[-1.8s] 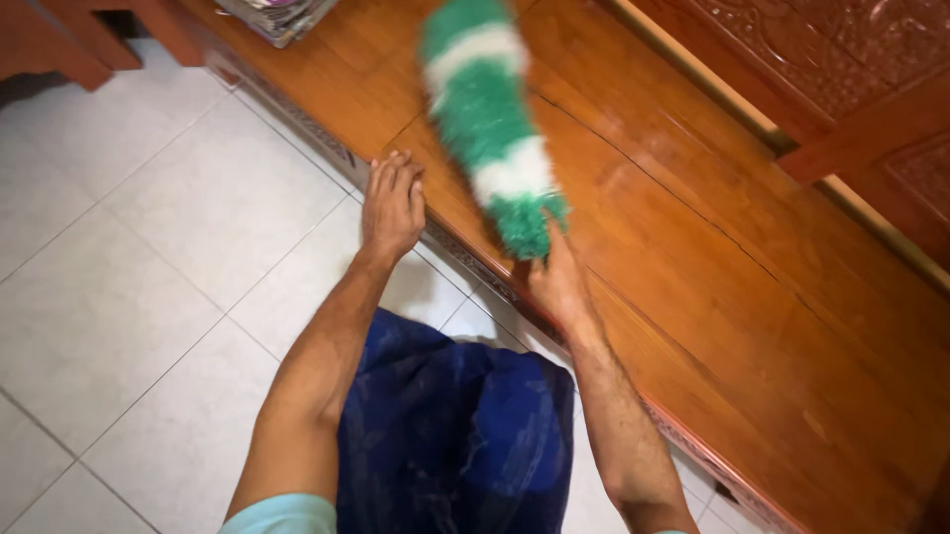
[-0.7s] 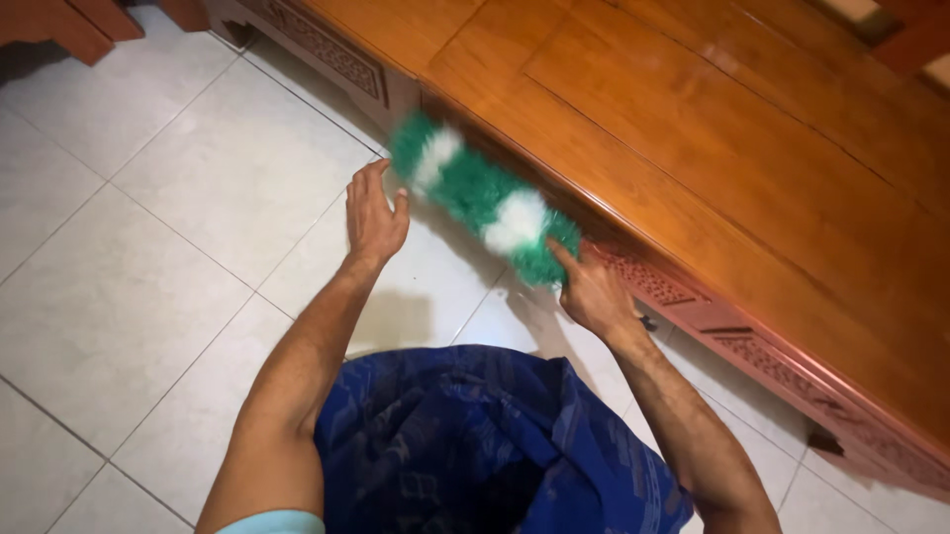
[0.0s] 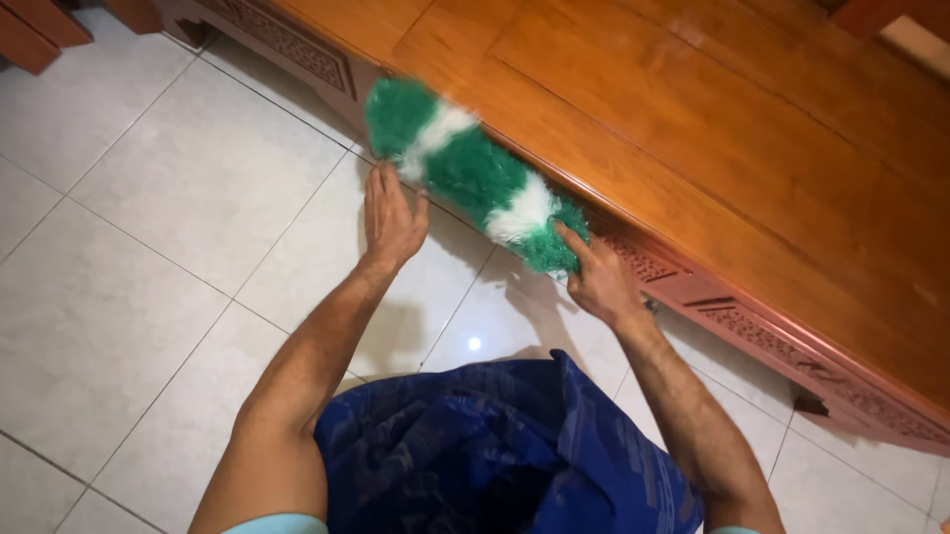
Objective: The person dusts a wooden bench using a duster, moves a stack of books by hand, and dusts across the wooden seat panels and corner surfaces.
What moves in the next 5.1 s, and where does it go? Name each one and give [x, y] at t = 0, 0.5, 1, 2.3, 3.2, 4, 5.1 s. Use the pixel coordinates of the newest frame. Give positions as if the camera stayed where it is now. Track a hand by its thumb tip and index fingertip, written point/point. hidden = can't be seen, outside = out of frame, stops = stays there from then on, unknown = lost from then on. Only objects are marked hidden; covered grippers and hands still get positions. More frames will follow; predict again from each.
green and white fluffy duster: [478, 178] [491, 180] [495, 192] [454, 178] [521, 243] [589, 308] [568, 311]
left hand: [422, 196]/[391, 160] [464, 239]/[429, 193] [475, 283]/[491, 236] [448, 266]/[447, 217] [442, 284]/[461, 253] [502, 322]/[527, 291] [528, 340]/[537, 290]
right hand: [583, 273]/[557, 222] [600, 282]/[579, 235] [593, 287]/[571, 240] [546, 275]/[531, 230] [602, 324]/[611, 283] [633, 405]/[652, 372] [577, 394]/[610, 342]

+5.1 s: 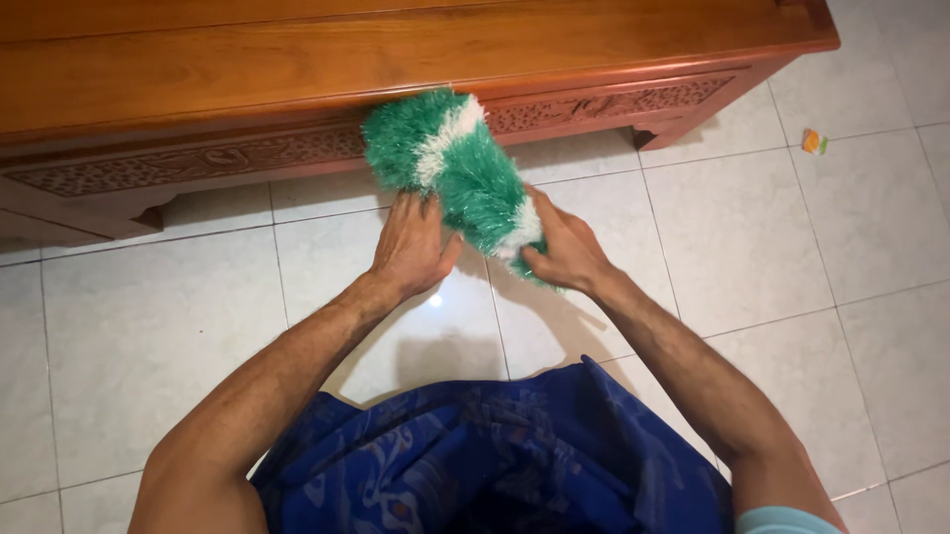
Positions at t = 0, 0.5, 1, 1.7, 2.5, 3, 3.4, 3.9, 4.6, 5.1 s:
green and white fluffy duster: [472, 185] [503, 201] [501, 204] [559, 203] [614, 196] [556, 226] [721, 190] [650, 166] [762, 159] [872, 90]
left hand: [459, 238]/[432, 188] [459, 238]/[450, 181] [457, 238]/[445, 183] [470, 240]/[463, 182] [479, 237]/[474, 179] [512, 234]/[512, 176] [522, 228]/[526, 168] [534, 213]/[537, 151] [630, 182]/[648, 111] [737, 85]/[738, 47]
right hand: [531, 250]/[527, 184] [535, 234]/[516, 169] [527, 242]/[521, 176] [567, 232]/[578, 174] [623, 218]/[639, 172] [582, 240]/[601, 199] [709, 203]/[745, 176] [660, 215]/[679, 153] [774, 192]/[800, 120] [866, 142]/[893, 63]

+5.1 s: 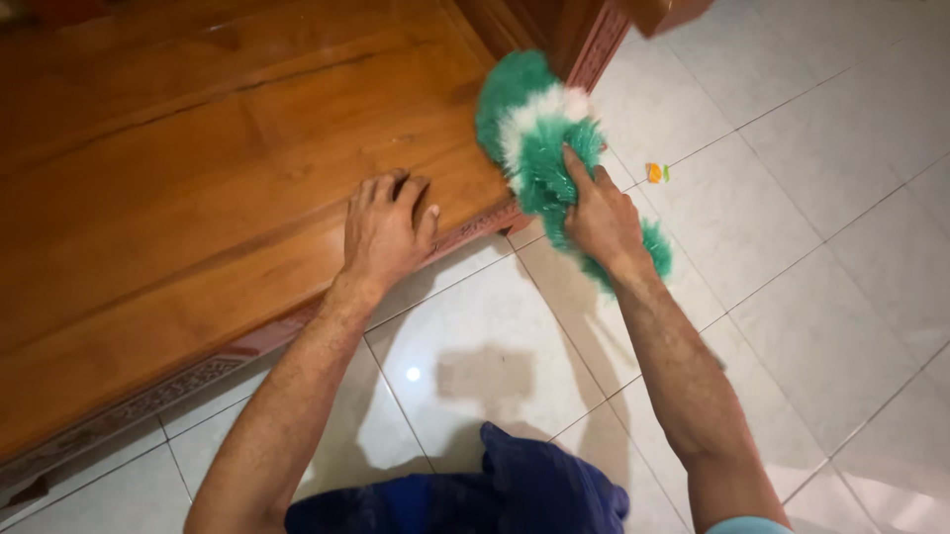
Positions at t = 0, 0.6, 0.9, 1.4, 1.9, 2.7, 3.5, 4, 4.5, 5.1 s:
green and white fluffy duster: [557, 171] [543, 113] [516, 96] [501, 96] [466, 31] outside outside outside outside outside
left hand: [434, 209]/[422, 177] [447, 184]/[440, 152] [434, 180]/[424, 143] [413, 168]/[408, 130] [350, 48]/[329, 5] [301, 16]/outside [299, 14]/outside [298, 20]/outside [299, 18]/outside outside
right hand: [573, 212]/[561, 146] [552, 121]/[570, 86] [532, 85]/[547, 66] [515, 84]/[529, 61] [477, 16]/[492, 4] outside outside outside outside outside

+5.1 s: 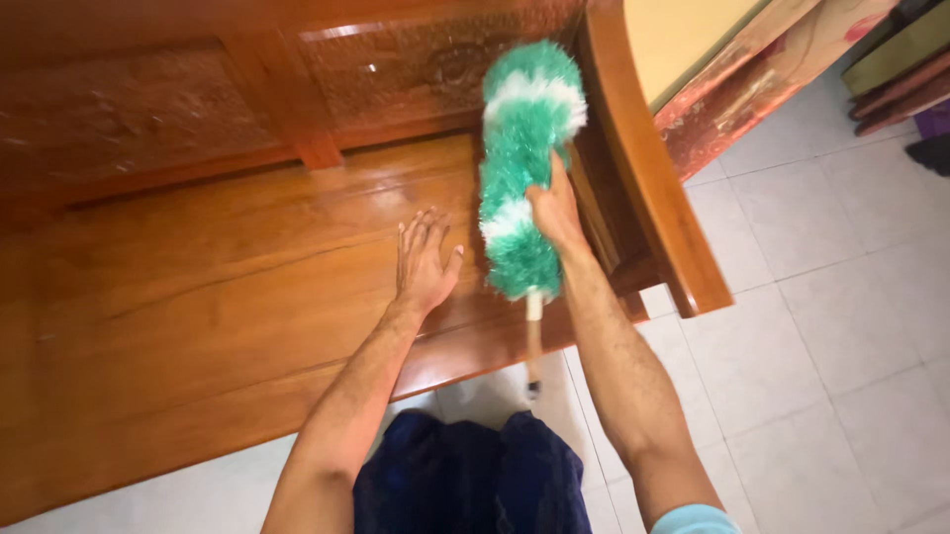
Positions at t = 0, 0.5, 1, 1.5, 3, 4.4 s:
green and white fluffy duster: [524, 178] [533, 129] [552, 21] outside [598, 163] outside
left hand: [457, 250]/[447, 218] [403, 112]/[388, 52] [344, 16]/outside outside [572, 19]/outside outside
right hand: [531, 189]/[542, 143] [536, 136]/[563, 103] [559, 20]/outside [492, 20]/outside [595, 165]/[635, 155] [553, 2]/outside

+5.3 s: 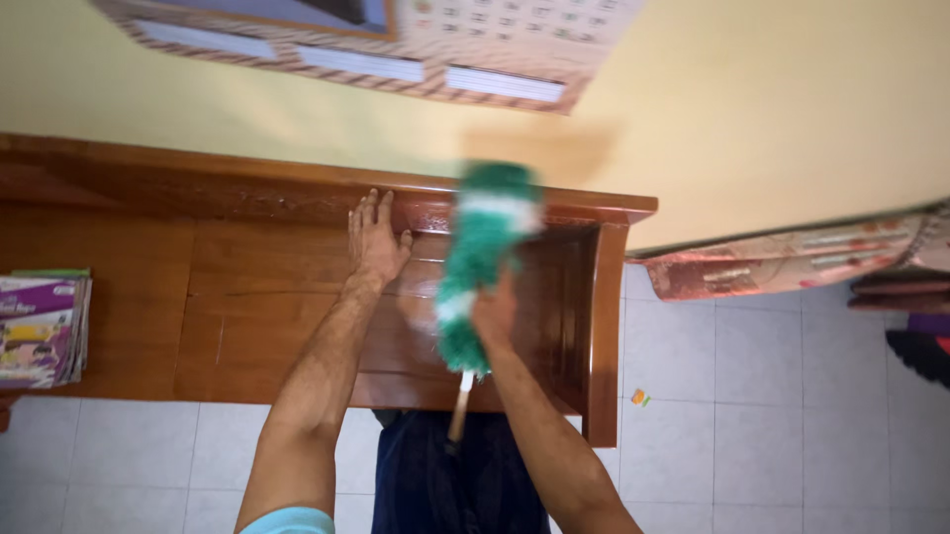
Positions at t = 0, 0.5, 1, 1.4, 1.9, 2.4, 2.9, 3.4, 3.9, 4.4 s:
green and white fluffy duster: [481, 267] [469, 266] [405, 264] [449, 265] [452, 264] [448, 259] [439, 269] [402, 266] [337, 255] [311, 259]
left hand: [407, 234]/[386, 191] [396, 234]/[378, 190] [374, 230]/[359, 181] [367, 220]/[347, 176] [359, 218]/[337, 175] [346, 218]/[324, 175] [329, 219]/[311, 175] [300, 219]/[273, 172] [284, 218]/[257, 173] [276, 217]/[253, 171]
right hand: [480, 286]/[507, 259] [468, 279]/[493, 252] [419, 284]/[430, 243] [445, 276]/[465, 245] [449, 270]/[478, 249] [445, 267]/[474, 250] [434, 280]/[461, 261] [401, 274]/[426, 253] [347, 269]/[363, 239] [317, 285]/[326, 253]

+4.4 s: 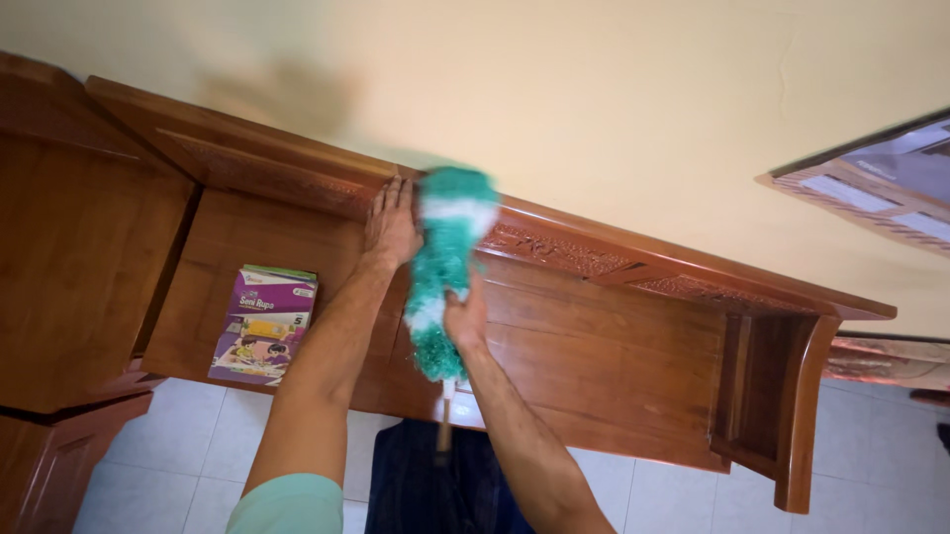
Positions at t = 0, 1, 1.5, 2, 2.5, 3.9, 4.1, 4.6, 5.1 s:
green and white fluffy duster: [444, 270] [421, 270] [413, 283] [407, 319] [519, 357] [380, 369] [427, 352] [470, 376] [454, 388]
left hand: [418, 226]/[407, 180] [400, 250]/[393, 210] [409, 268]/[386, 244] [404, 311]/[383, 286] [411, 369]/[401, 344] [389, 396]/[378, 376] [383, 398]/[377, 381] [376, 400]/[373, 388] [370, 401]/[367, 386]
right hand: [446, 296]/[457, 266] [420, 289]/[430, 258] [416, 324]/[428, 280] [423, 394]/[434, 353] [516, 388]/[533, 371] [417, 407]/[410, 378] [444, 394]/[447, 366] [481, 422]/[491, 396] [454, 444]/[460, 414]

